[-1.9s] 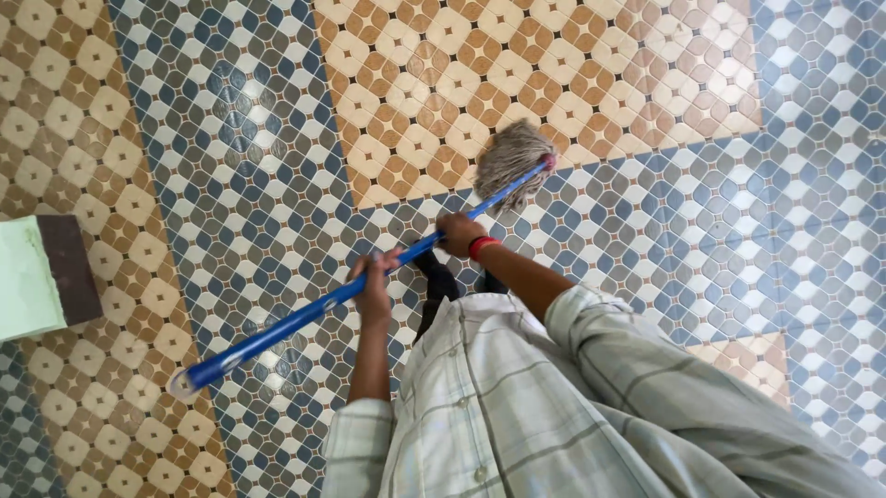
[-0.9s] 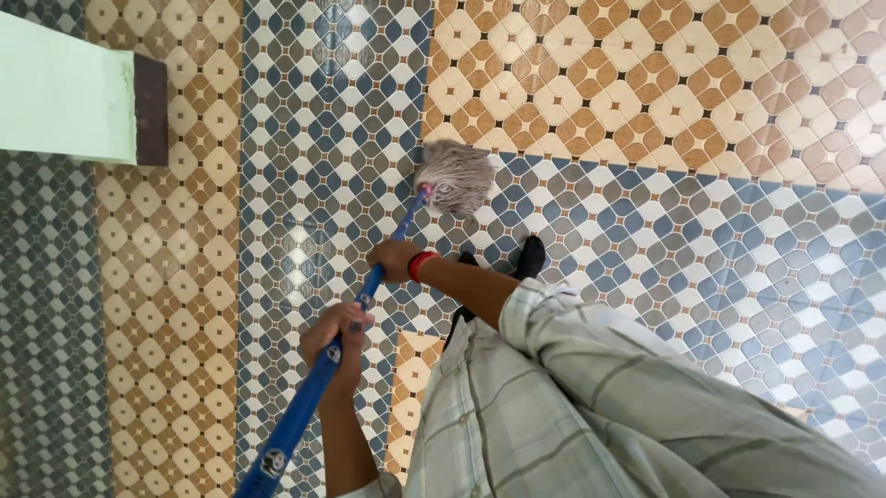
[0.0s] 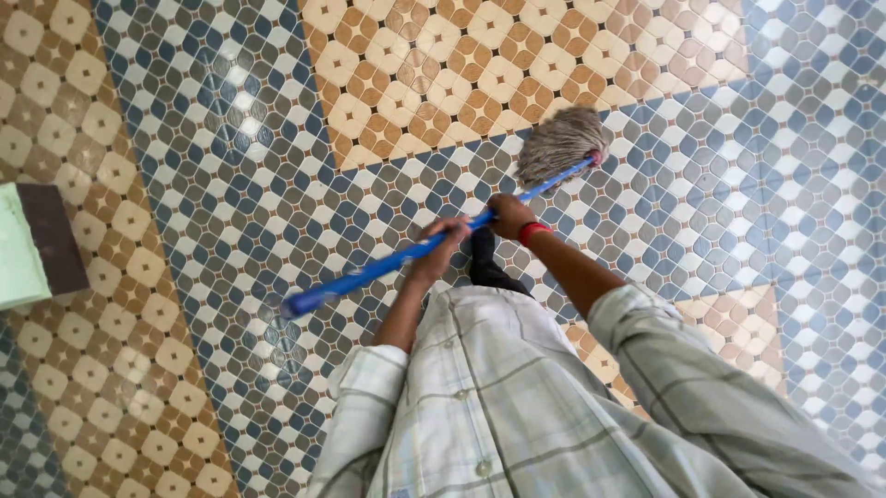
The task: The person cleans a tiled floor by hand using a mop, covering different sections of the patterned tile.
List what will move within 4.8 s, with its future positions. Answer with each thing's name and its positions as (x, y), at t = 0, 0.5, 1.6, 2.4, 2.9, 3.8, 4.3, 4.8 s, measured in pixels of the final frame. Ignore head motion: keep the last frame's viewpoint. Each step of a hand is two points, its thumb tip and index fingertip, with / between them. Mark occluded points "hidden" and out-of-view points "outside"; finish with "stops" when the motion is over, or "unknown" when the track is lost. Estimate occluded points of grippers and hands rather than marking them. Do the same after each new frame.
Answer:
blue-handled string mop: (480, 220) (390, 308) (453, 372) (365, 487) outside outside outside outside
left hand: (458, 230)/(460, 233) (359, 346)/(367, 338) (426, 399)/(434, 401) outside outside outside outside outside
right hand: (482, 224)/(489, 214) (405, 297)/(400, 290) (455, 364)/(460, 351) (378, 449)/(370, 444) outside (517, 462)/(511, 457) outside outside

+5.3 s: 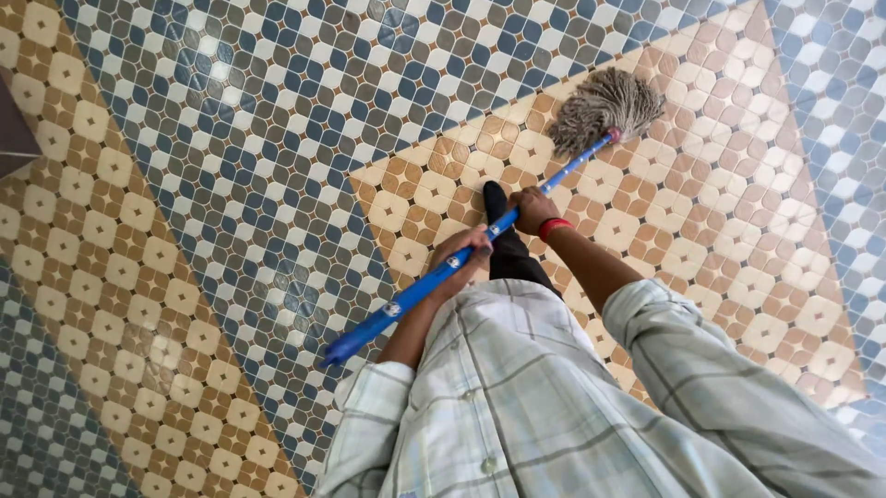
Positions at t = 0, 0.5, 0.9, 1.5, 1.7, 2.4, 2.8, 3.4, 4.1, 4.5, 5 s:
blue-handled string mop: (505, 221) (336, 397) (350, 435) (578, 357) (582, 376) outside (459, 491) (514, 484) outside outside outside
left hand: (487, 248)/(481, 247) (272, 490)/(290, 480) outside (572, 404)/(567, 399) (591, 441)/(581, 434) outside outside outside outside outside outside
right hand: (513, 216)/(511, 208) (352, 380)/(346, 372) (363, 428)/(361, 411) (572, 339)/(574, 328) (574, 352)/(573, 342) outside (465, 472)/(467, 457) (520, 449)/(513, 444) outside outside outside

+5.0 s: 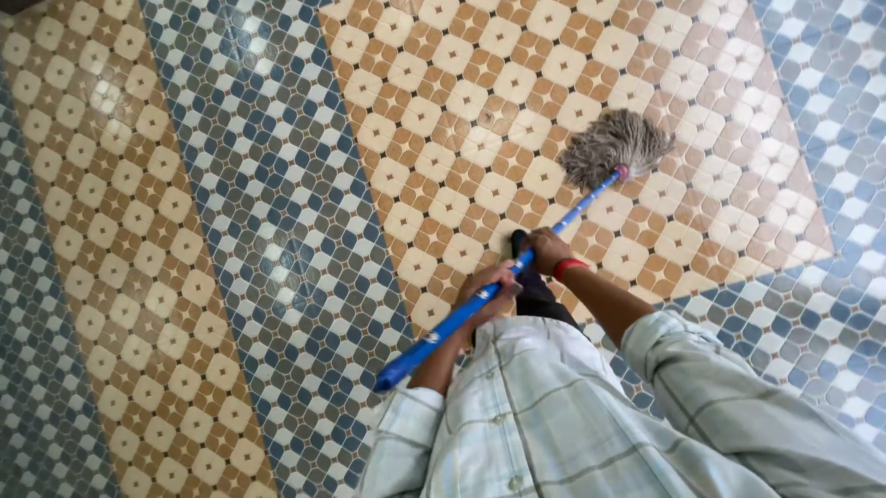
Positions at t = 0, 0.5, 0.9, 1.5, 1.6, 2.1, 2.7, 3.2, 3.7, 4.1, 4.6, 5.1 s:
blue-handled string mop: (525, 259) (348, 428) (349, 482) (611, 405) (613, 417) outside outside outside outside outside outside outside
left hand: (514, 291)/(503, 286) outside outside (604, 449)/(598, 444) (618, 476)/(607, 471) outside outside outside outside outside outside outside
right hand: (526, 258)/(518, 247) (363, 415)/(358, 408) (362, 477)/(358, 461) (602, 385)/(602, 370) (607, 391)/(604, 377) outside/(426, 496) outside outside/(603, 490) outside outside outside outside

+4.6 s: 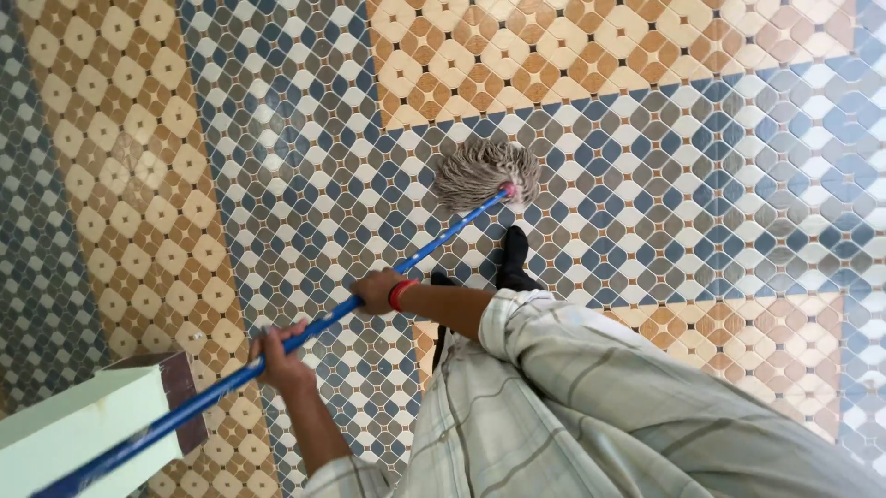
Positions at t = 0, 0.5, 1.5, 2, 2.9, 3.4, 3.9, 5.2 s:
blue-handled string mop: (346, 307) (523, 277) (301, 467) (519, 391) (345, 494) (338, 486) (449, 414) outside
left hand: (270, 328)/(283, 335) (496, 300)/(496, 296) outside (493, 422)/(497, 423) outside outside (460, 411)/(455, 419) outside
right hand: (363, 311)/(365, 299) (528, 273)/(529, 265) (312, 459)/(312, 444) (521, 375)/(523, 365) (352, 471)/(351, 459) (384, 462)/(382, 445) (553, 473)/(562, 432) outside

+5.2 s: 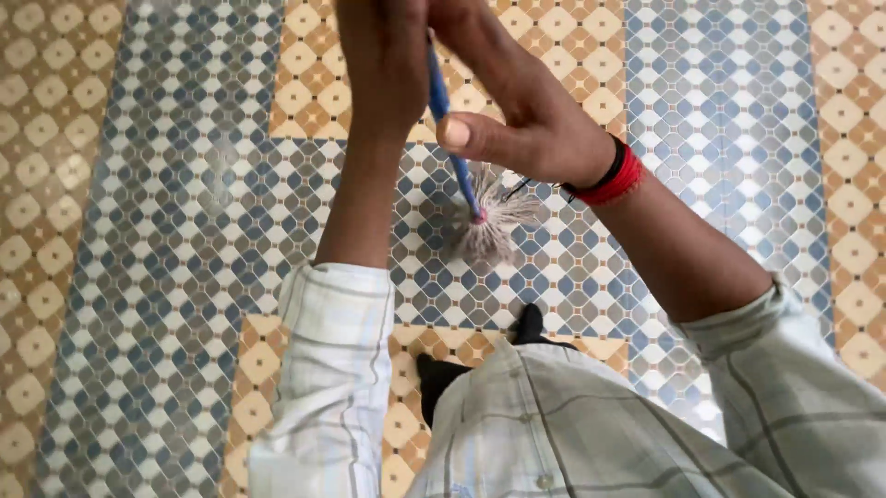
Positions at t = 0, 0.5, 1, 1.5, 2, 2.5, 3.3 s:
blue-handled string mop: (446, 125) (494, 178) (581, 259) (756, 320) (707, 196) (728, 182) outside
left hand: outside (520, 159)/(516, 162) (625, 234)/(623, 245) (871, 337)/(860, 327) (753, 216)/(754, 212) (800, 175)/(803, 179) outside
right hand: (459, 131)/(439, 13) (486, 196)/(471, 176) (571, 270)/(560, 268) (712, 324)/(694, 330) (684, 195)/(672, 193) (682, 199)/(674, 205) (860, 311)/(836, 313)

